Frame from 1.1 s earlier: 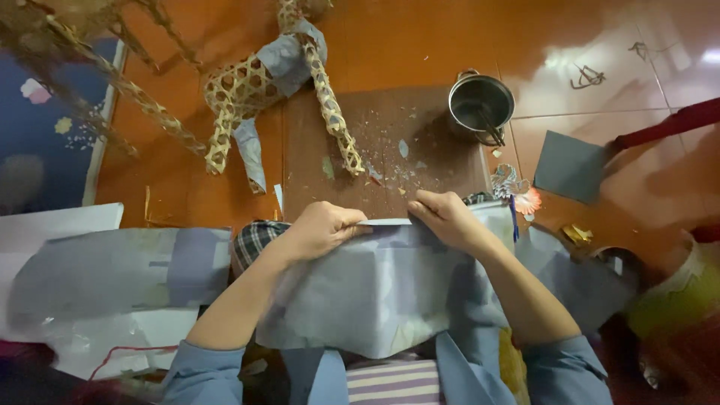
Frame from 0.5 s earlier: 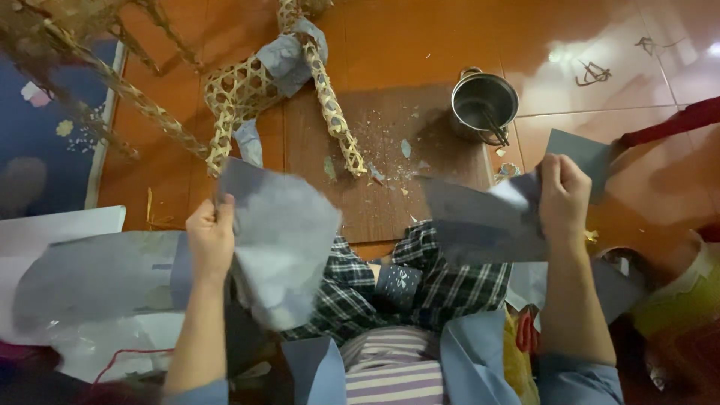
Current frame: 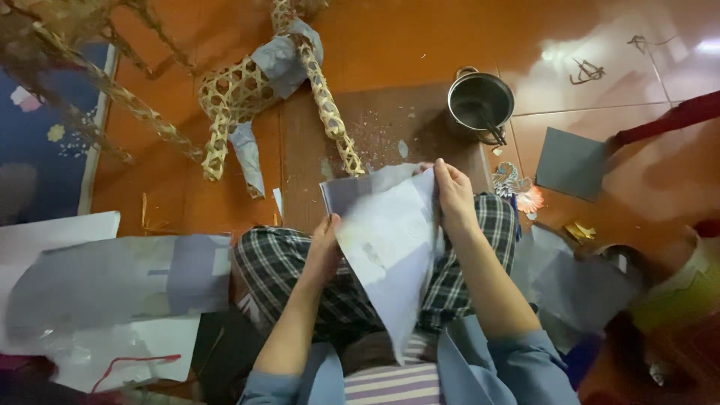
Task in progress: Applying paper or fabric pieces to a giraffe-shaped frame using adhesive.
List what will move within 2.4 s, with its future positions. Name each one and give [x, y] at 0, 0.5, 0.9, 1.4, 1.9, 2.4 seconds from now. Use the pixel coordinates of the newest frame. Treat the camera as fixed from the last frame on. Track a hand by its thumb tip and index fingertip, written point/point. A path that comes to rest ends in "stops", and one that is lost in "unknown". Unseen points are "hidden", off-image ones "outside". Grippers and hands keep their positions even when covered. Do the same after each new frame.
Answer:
blue-grey patterned paper sheet: [385, 242] [380, 232] [388, 237] [391, 223] [380, 182] [380, 173]
woven bamboo giraffe frame partly covered in paper: [268, 74] [268, 74] [258, 68] [239, 88] stops
dark glue brush: [491, 125] [491, 125] [491, 125] [491, 125] [491, 125] [467, 119]
left hand: [335, 219]/[344, 215] [366, 246]/[359, 247] [370, 246]/[376, 237] [375, 240]/[367, 232] [359, 188]/[337, 183] [350, 196]/[340, 174]
right hand: [435, 158]/[424, 168] [420, 174]/[411, 186] [334, 114]/[347, 108] [298, 161]/[304, 147] [447, 159]/[452, 151] [469, 139]/[466, 137]

